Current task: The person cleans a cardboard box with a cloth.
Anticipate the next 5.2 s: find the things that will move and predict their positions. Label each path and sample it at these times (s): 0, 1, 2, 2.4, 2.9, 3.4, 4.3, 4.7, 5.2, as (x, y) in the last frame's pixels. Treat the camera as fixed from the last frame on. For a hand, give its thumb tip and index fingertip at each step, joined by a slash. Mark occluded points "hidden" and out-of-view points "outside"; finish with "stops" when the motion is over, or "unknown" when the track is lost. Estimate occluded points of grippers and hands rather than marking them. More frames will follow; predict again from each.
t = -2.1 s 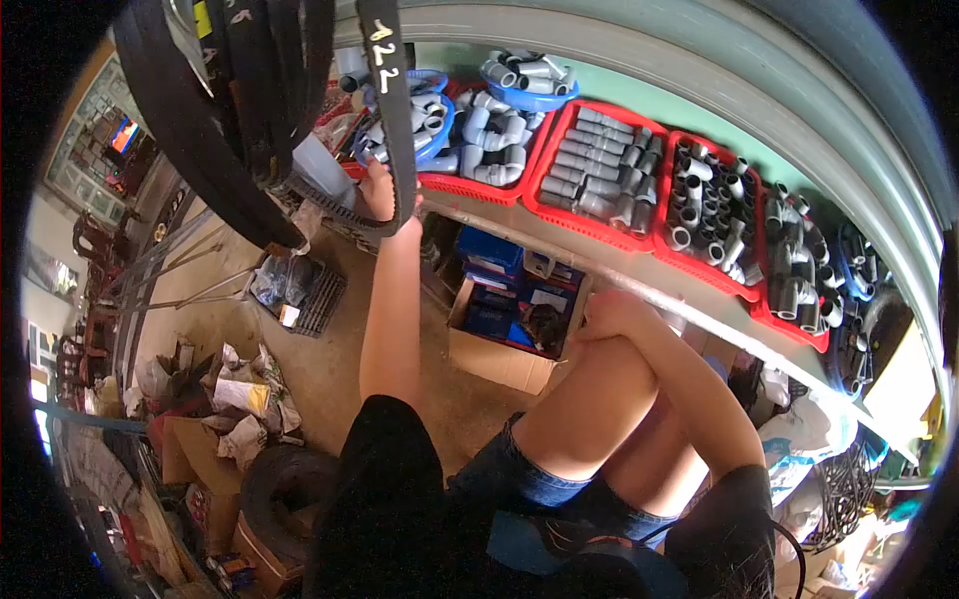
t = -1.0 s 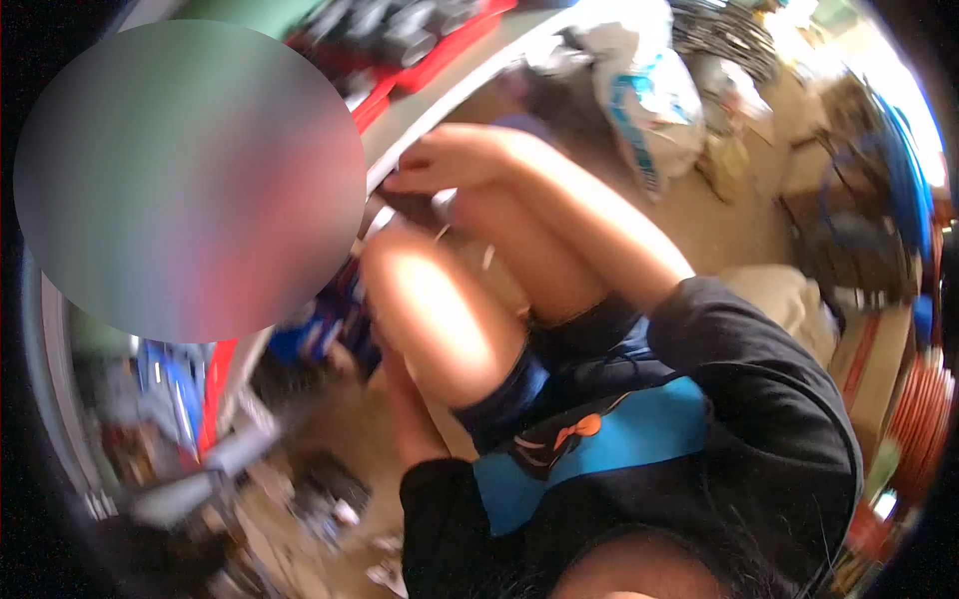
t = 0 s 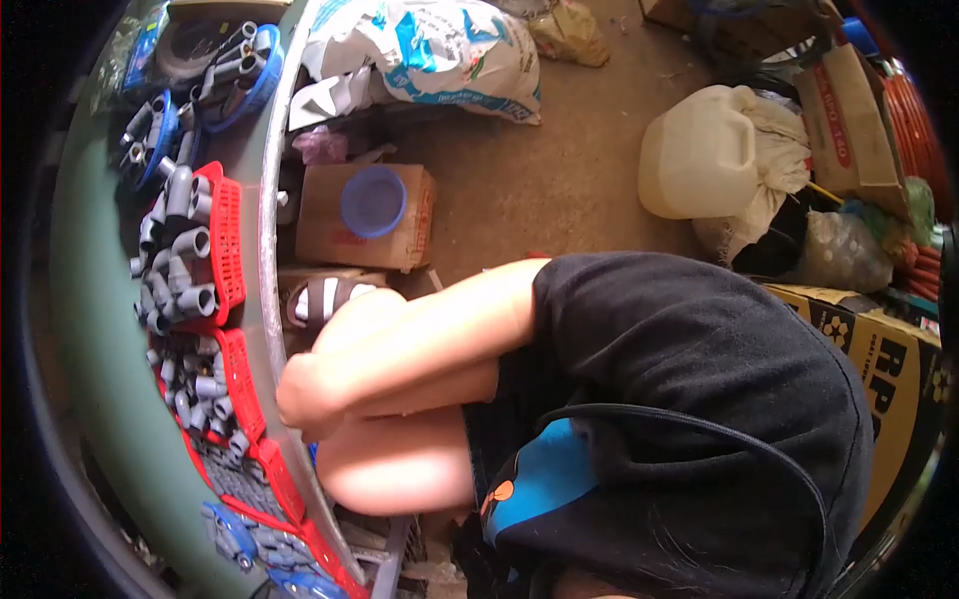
dark patterned knitted cloth: hidden (378, 420) (427, 449) (413, 399) (381, 394) (384, 385) (345, 391) (383, 430) (414, 501)
blue and white MPE cardboard box: (409, 421) (409, 421) (409, 421) (409, 421) (409, 421) (411, 421) (385, 481) (398, 437) (431, 330)
left hand: (401, 435)/(399, 433) (360, 424)/(357, 416) (394, 465)/(388, 457) (389, 418)/(390, 413) (416, 396)/(381, 394) (416, 391)/(377, 398) (395, 533)/(360, 554) (401, 592)/(363, 562) (376, 472)/(360, 443)
right hand: (313, 438)/(315, 412) (370, 424)/(367, 416) (449, 476)/(429, 437) (380, 411)/(377, 372) (384, 389)/(368, 360) (372, 370)/(383, 353) (319, 308)/(303, 347) (463, 319)/(322, 358) (488, 483)/(372, 438)

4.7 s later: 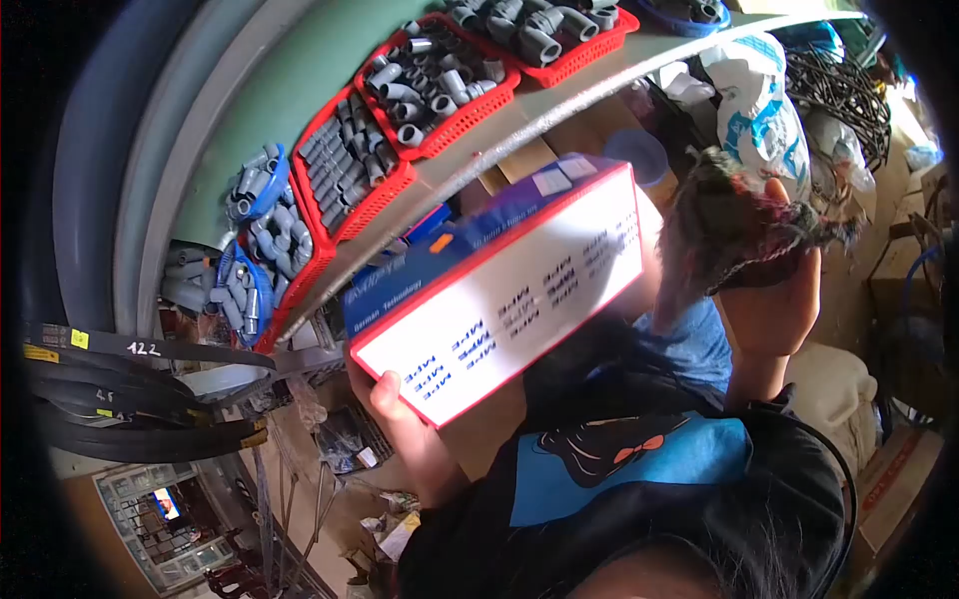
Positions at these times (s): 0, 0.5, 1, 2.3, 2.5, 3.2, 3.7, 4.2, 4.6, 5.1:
dark patterned knitted cloth: (737, 228) (710, 273) (647, 246) (674, 234) (643, 243) (661, 272) (667, 295) (745, 269) (759, 272) (751, 232)
blue and white MPE cardboard box: (494, 288) (622, 268) (659, 258) (656, 247) (660, 248) (663, 252) (662, 252) (658, 250) (660, 248) (639, 266)
left hand: (380, 370)/(371, 315) (513, 272)/(508, 248) (546, 246)/(535, 217) (560, 240)/(545, 209) (558, 244)/(545, 212) (547, 241)/(544, 213) (541, 247)/(546, 223) (545, 237)/(548, 210) (547, 235)/(545, 211) (501, 279)/(527, 253)
right hand: (815, 239)/(761, 170) (754, 316)/(742, 221) (596, 327)/(593, 242) (648, 278)/(634, 226) (612, 276)/(599, 226) (626, 338)/(599, 294) (643, 351)/(620, 316) (734, 295)/(724, 258) (745, 310)/(735, 271) (740, 262)/(732, 213)

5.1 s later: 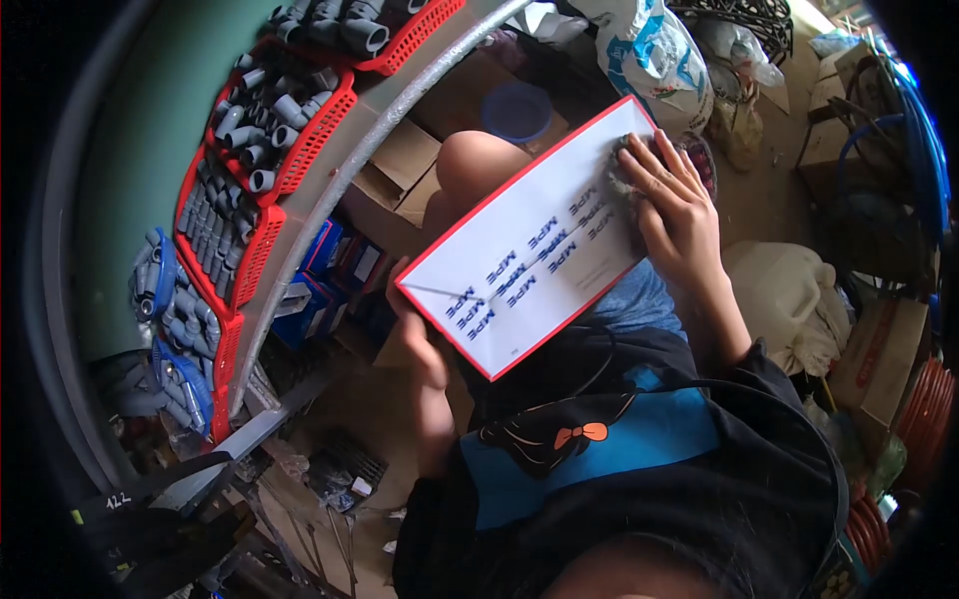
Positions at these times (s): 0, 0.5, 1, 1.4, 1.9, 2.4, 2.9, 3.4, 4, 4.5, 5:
dark patterned knitted cloth: (652, 168) (611, 242) (644, 218) (639, 217) (657, 211) (657, 194) (634, 198) (631, 200) (632, 202) stops
blue and white MPE cardboard box: (532, 240) (572, 236) (593, 226) (593, 223) (608, 213) (600, 209) (584, 209) (582, 213) (598, 220) (584, 218) (579, 220)
left hand: (390, 300)/(412, 260) (454, 191)/(486, 187) (467, 181)/(494, 178) (472, 184)/(496, 182) (428, 172)/(448, 172) (406, 172)/(433, 185) (409, 200)/(440, 207) (409, 185)/(439, 193) (409, 204)/(435, 215) (396, 199)/(422, 209) (392, 199)/(417, 211)
right hand: (647, 204)/(624, 153) (550, 311)/(516, 268) (595, 274)/(562, 223) (587, 275)/(555, 228) (601, 261)/(580, 211) (611, 256)/(586, 203) (584, 265)/(554, 214) (587, 267)/(551, 216) (567, 276)/(534, 231) (559, 284)/(523, 236) (554, 287)/(517, 238)

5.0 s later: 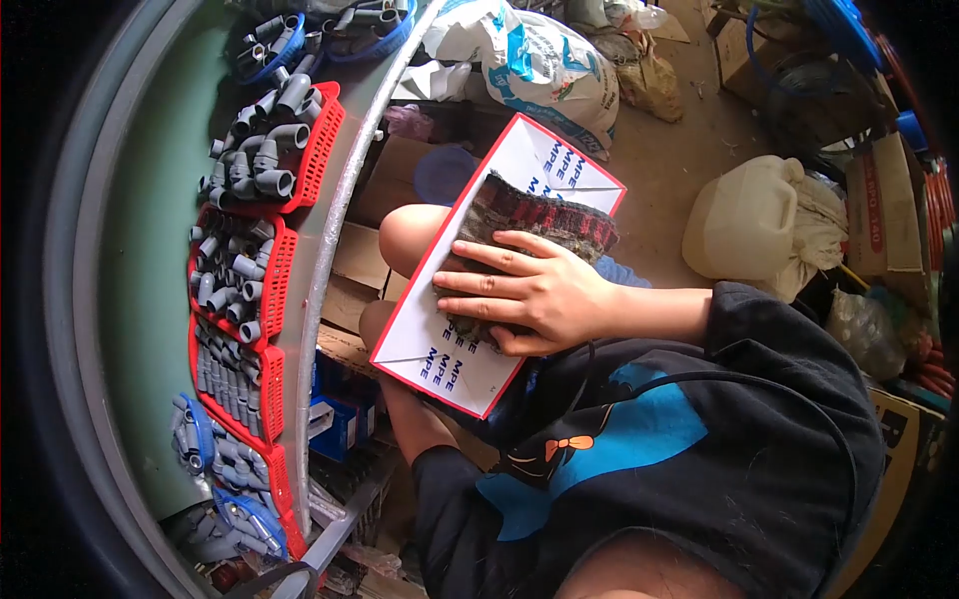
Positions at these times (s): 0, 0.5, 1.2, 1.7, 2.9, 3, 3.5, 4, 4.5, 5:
dark patterned knitted cloth: (527, 232) (520, 235) (458, 286) (437, 291) (502, 279) (495, 252) (467, 263) (475, 262) (482, 256) (488, 248)
blue and white MPE cardboard box: (491, 265) (484, 265) (466, 295) (467, 301) (471, 300) (470, 300) (473, 298) (469, 302) stops
left hand: (368, 303)/(393, 304) (365, 309)/(390, 309) (361, 379)/(377, 353) (369, 373)/(383, 347) (371, 370)/(391, 343) (369, 369)/(388, 340) (371, 372)/(391, 344) (372, 374)/(389, 345) (369, 378)/(387, 351) (374, 383)/(390, 355)
right hand: (499, 330)/(444, 306) (496, 327)/(440, 305) (441, 358)/(389, 326) (425, 369)/(371, 353) (518, 366)/(481, 370) (495, 326)/(457, 324) (440, 320)/(405, 315) (450, 322)/(417, 321) (455, 311)/(419, 306) (465, 322)/(431, 318)

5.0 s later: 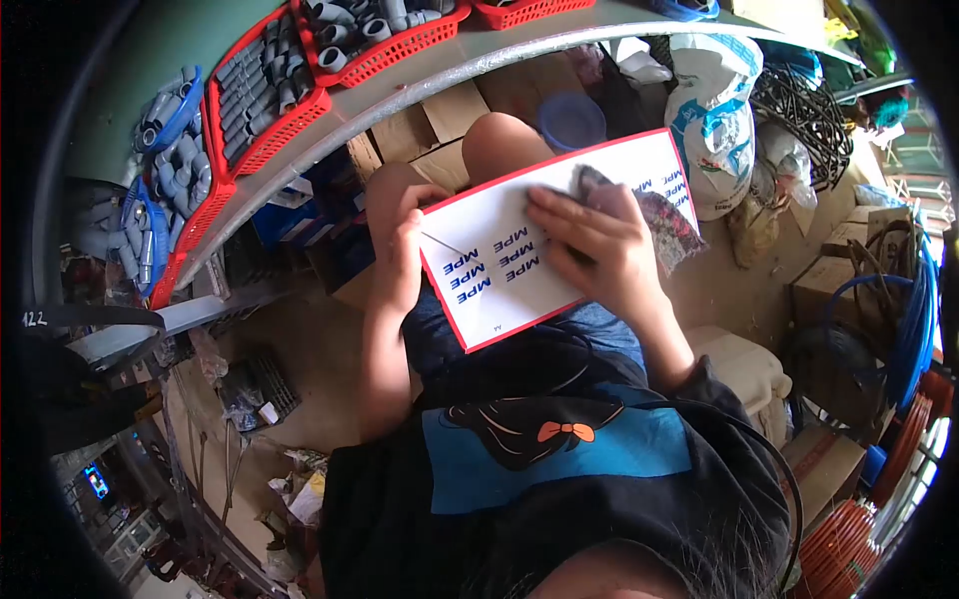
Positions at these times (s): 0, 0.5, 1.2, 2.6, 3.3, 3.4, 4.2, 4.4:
dark patterned knitted cloth: (641, 217) (662, 203) (677, 229) (605, 280) (620, 235) (645, 206) (656, 180) (630, 219)
left hand: (412, 211)/(444, 201) (403, 211)/(439, 199) (392, 210)/(446, 192) (385, 219)/(439, 196) (394, 227)/(442, 207) (395, 224)/(441, 203) (407, 219)/(450, 201) (404, 223)/(453, 207)
right hand: (556, 244)/(540, 213) (613, 234)/(593, 208) (670, 246)/(663, 217) (579, 323)/(563, 298) (598, 264)/(587, 239) (641, 211)/(639, 187) (644, 179)/(643, 159) (574, 218)/(567, 194)

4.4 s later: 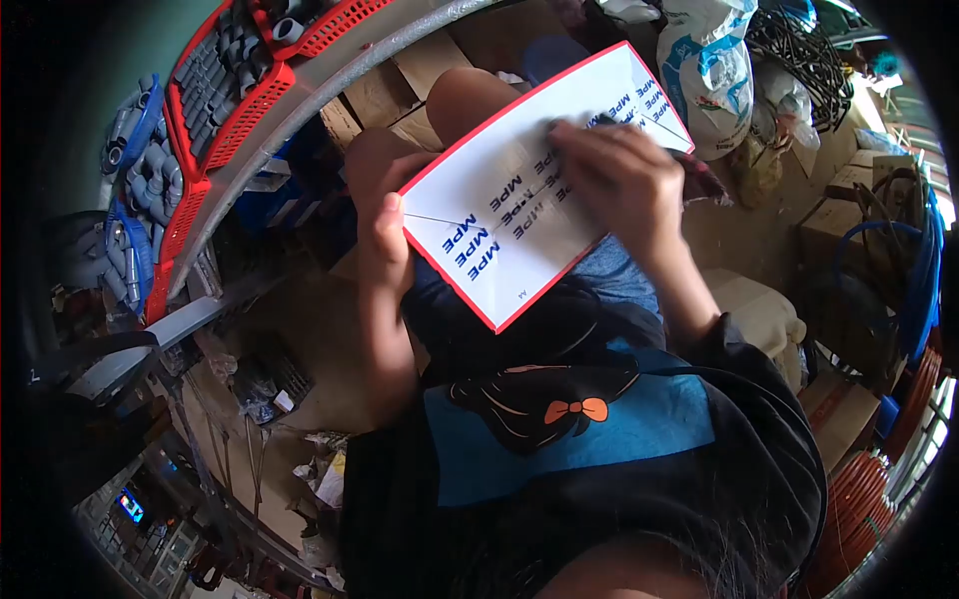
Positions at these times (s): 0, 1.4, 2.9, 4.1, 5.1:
dark patterned knitted cloth: (637, 157) (622, 163) (627, 125) (652, 150) (675, 132)
blue and white MPE cardboard box: (542, 180) (538, 175) (519, 175) (605, 178) (596, 191)
left hand: (381, 186)/(436, 163) (366, 179)/(424, 157) (364, 220)/(385, 181) (587, 310)/(490, 207) (583, 329)/(507, 203)
right hand: (574, 161)/(563, 134) (535, 224)/(516, 203) (590, 146)/(581, 119) (632, 165)/(625, 131) (655, 134)/(649, 104)

